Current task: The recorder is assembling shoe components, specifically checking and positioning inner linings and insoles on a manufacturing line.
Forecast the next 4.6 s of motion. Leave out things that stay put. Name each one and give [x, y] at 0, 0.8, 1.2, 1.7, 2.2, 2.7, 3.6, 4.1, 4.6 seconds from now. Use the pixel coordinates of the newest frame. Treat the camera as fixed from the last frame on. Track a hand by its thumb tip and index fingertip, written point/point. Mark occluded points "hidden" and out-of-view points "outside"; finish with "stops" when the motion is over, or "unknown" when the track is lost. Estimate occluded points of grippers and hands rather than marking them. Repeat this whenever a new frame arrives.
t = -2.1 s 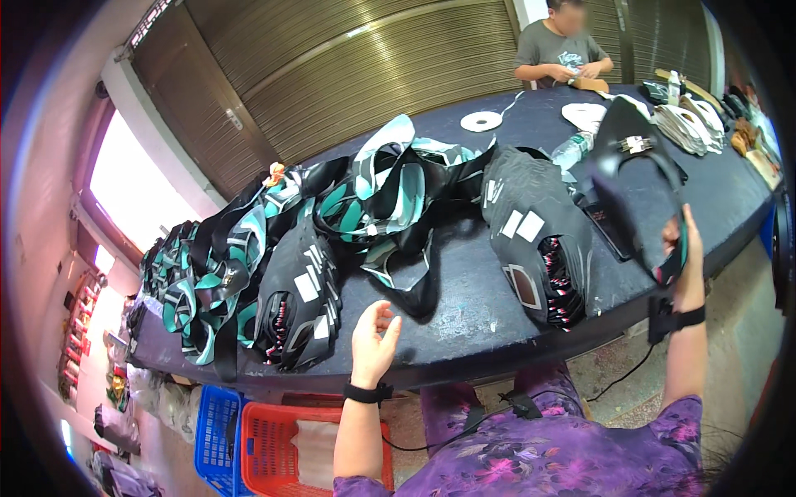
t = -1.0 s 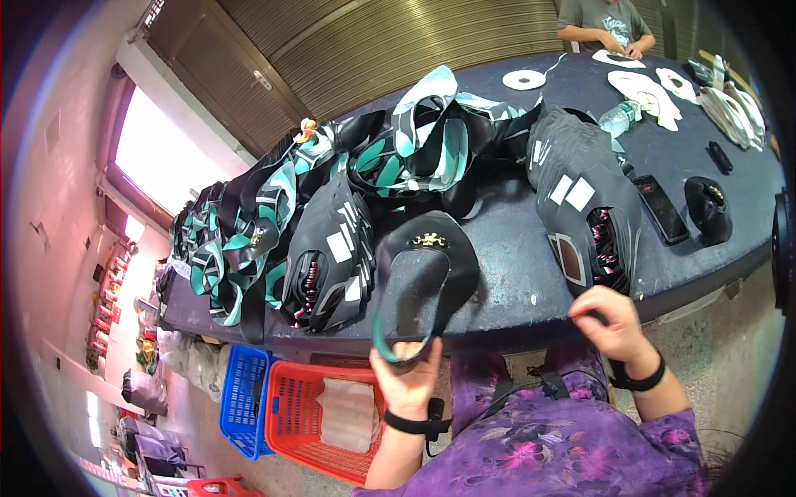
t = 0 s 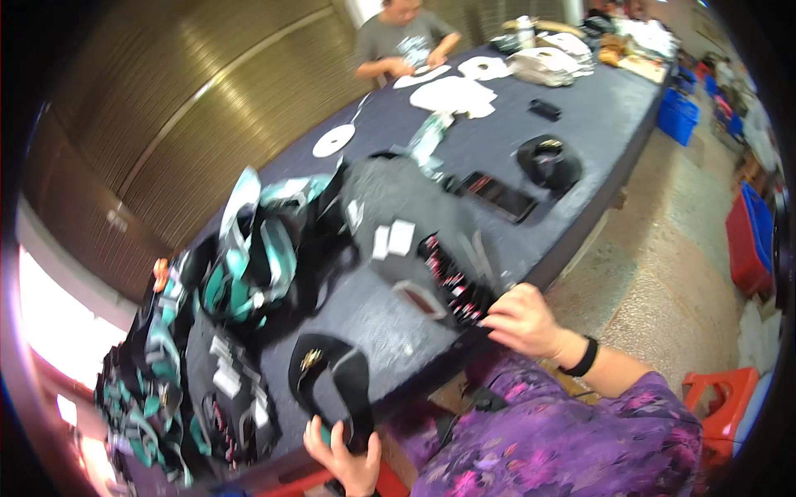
black shoe upper with gold buckle: [333, 379] [302, 419] [286, 440] [359, 393] [375, 348] [360, 348] [368, 358] [356, 359] [365, 351]
dark gray shoe lining piece: [417, 242] [396, 236] [372, 334] [323, 367] [323, 367] [331, 370] [345, 377] [329, 389] [341, 385]
left hand: [368, 433]/[337, 421] [367, 444]/[333, 423] [322, 455]/[286, 461] [394, 452]/[403, 452] [413, 432]/[386, 400] [405, 434]/[377, 390] [406, 435]/[388, 410] [399, 440]/[382, 406] [411, 425]/[386, 393]
right hand: [497, 335]/[490, 323] [357, 182]/[362, 181] [386, 405]/[382, 401] [408, 331]/[366, 335] [404, 327]/[396, 284] [395, 382]/[378, 371] [415, 419]/[402, 409] [407, 416]/[394, 404] [426, 407]/[400, 392]

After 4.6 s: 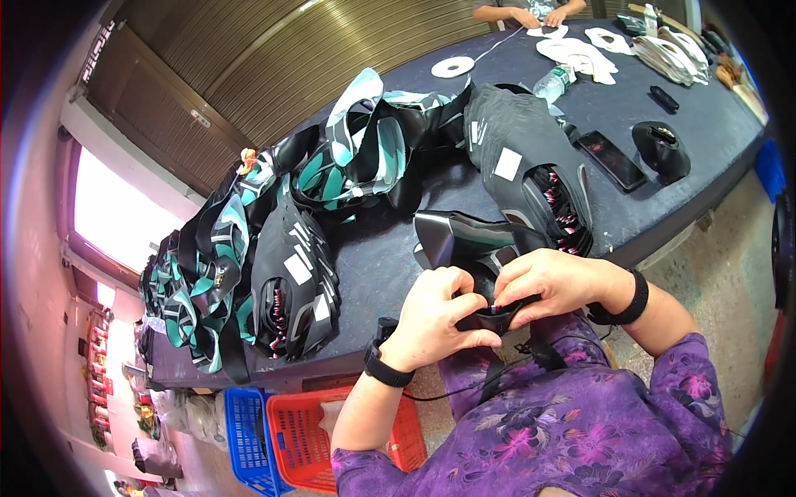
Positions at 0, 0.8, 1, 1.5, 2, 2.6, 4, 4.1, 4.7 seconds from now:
black shoe upper with gold buckle: [475, 255] [474, 253] [474, 254] [471, 251] [466, 247] [462, 245] [472, 272] [477, 280] [488, 292]
dark gray shoe lining piece: [485, 261] [490, 254] [486, 256] [479, 256] [466, 257] [458, 262] [463, 274] [466, 285] [464, 293]
left hand: [492, 348]/[481, 306] [494, 333]/[480, 294] [491, 330]/[475, 295] [485, 326]/[473, 294] [484, 326]/[469, 296] [481, 320]/[465, 296] [468, 351]/[446, 339] [472, 356]/[448, 345] [488, 383]/[466, 378]
right hand: [516, 332]/[498, 308] [504, 318]/[493, 294] [502, 320]/[492, 296] [497, 314]/[488, 295] [492, 314]/[483, 296] [490, 310]/[483, 291] [523, 307]/[510, 305] [518, 310]/[504, 311] [461, 294]/[458, 294]

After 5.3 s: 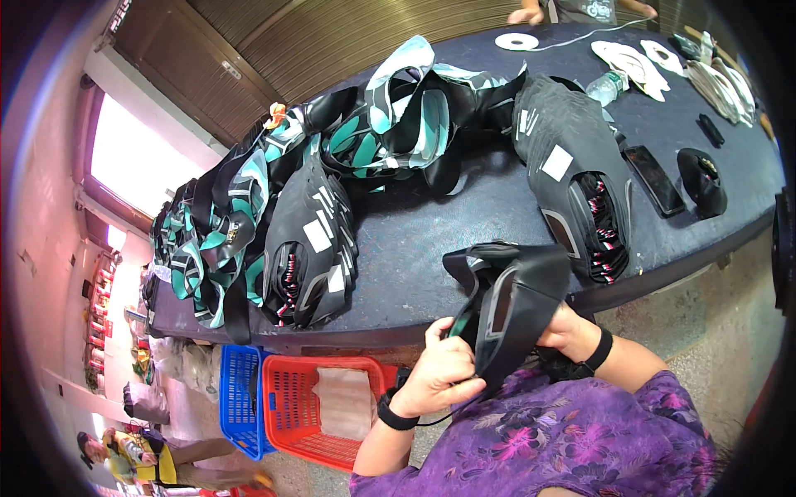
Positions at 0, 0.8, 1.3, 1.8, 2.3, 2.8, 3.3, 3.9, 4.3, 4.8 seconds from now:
black shoe upper with gold buckle: [516, 304] [526, 320] [517, 298] [499, 269] [501, 263] [515, 259] [519, 261] [543, 284] [545, 280] [543, 270]
dark gray shoe lining piece: [498, 304] [492, 313] [494, 299] [494, 269] [501, 263] hidden hidden [556, 279] [560, 280] hidden
left hand: [485, 383]/[466, 381] [468, 374]/[449, 382] [463, 382]/[446, 388] [496, 376]/[502, 361] [511, 370]/[510, 332] [501, 324]/[508, 324] [520, 321]/[528, 321] [539, 321]/[542, 311] [563, 330]/[569, 315] [552, 331]/[566, 312]
right hand: [518, 290]/[500, 293] [593, 314]/[520, 279] [553, 302]/[529, 278] [527, 249]/[525, 239] [532, 371]/[527, 348] [534, 376]/[537, 358] [522, 377]/[526, 358] [587, 334]/[603, 329] [593, 343]/[605, 330] [579, 342]/[590, 331]

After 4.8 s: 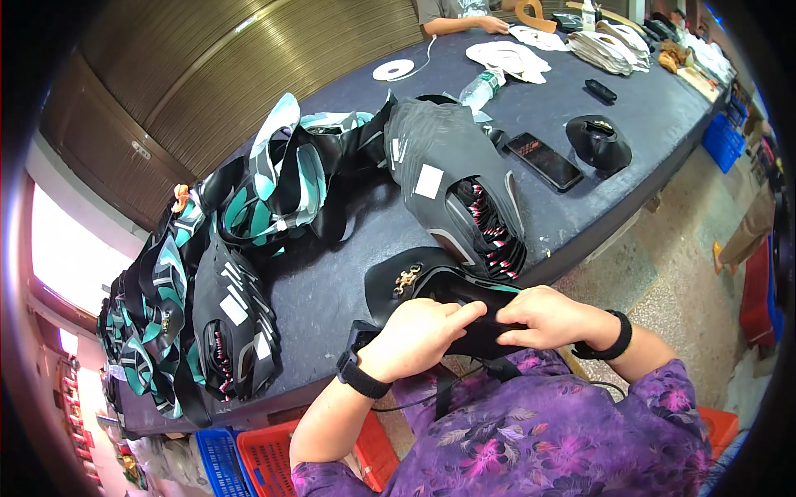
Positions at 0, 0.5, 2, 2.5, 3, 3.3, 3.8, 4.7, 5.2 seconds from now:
black shoe upper with gold buckle: [438, 288] [434, 295] [509, 326] [547, 367] [539, 372] [533, 372] [549, 371] [474, 300] [471, 298]
left hand: [466, 342]/[473, 320] [424, 347]/[419, 313] [412, 362]/[422, 355] [461, 394]/[490, 387] [466, 393]/[508, 399] [478, 390]/[518, 400] [483, 406]/[523, 411] [411, 291]/[416, 272] [403, 295]/[405, 280]
right hand: [499, 343]/[508, 329] [467, 341]/[449, 313] [507, 305]/[491, 306] [548, 362]/[508, 352] [542, 370]/[522, 358] [537, 375]/[538, 358] [514, 349]/[519, 339] [514, 284]/[500, 270] [530, 253]/[502, 260]

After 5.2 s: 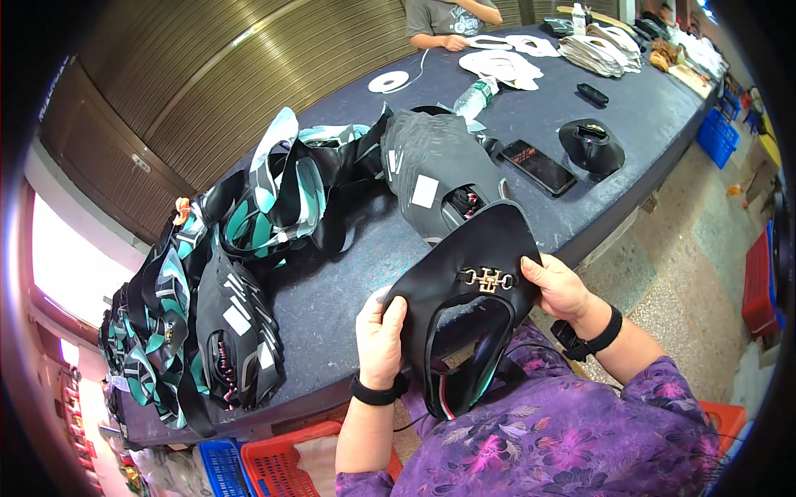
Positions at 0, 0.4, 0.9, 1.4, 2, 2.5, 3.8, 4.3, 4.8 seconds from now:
black shoe upper with gold buckle: [468, 302] [477, 297] [481, 279] [485, 275] [489, 287] [473, 290] [379, 295] [382, 307] [378, 310]
dark gray shoe lining piece: hidden hidden hidden hidden hidden hidden [380, 299] [384, 311] [376, 317]
left hand: [401, 301]/[403, 286] [413, 306]/[414, 298] [411, 290]/[428, 278] [429, 256]/[458, 246] [459, 281]/[470, 256] [428, 272]/[445, 255] [413, 358]/[399, 325] [382, 365]/[395, 340] [433, 340]/[418, 308]
right hand: [524, 256]/[497, 264] [522, 258]/[504, 237] [520, 239]/[510, 194] [517, 235]/[502, 195] [523, 269]/[500, 254] [543, 303]/[515, 297] [442, 349]/[409, 313] [453, 344]/[413, 310] [440, 298]/[418, 280]

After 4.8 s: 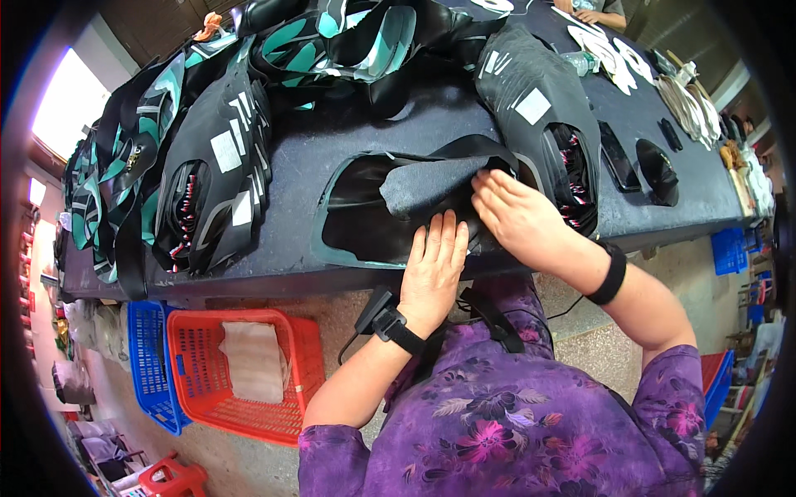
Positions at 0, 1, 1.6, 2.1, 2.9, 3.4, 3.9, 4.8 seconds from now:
black shoe upper with gold buckle: [410, 204] [445, 186] [435, 189] [450, 191] [461, 126] [377, 208] [357, 205] [359, 214]
dark gray shoe lining piece: [404, 211] [438, 175] [429, 180] [444, 182] [461, 120] [384, 204] [363, 203] [365, 207]
left hand: [453, 265]/[458, 222] [485, 247]/[488, 216] [483, 249]/[489, 215] [477, 251]/[492, 215] [462, 266]/[472, 230] [342, 289]/[353, 282] [340, 282]/[344, 254] [356, 278]/[364, 264]
right hand: [492, 222]/[478, 191] [522, 224]/[520, 220] [517, 228]/[518, 224] [518, 215]/[517, 202] [487, 245]/[486, 233] [488, 232]/[479, 217] [426, 234]/[411, 198] [425, 271]/[407, 229]

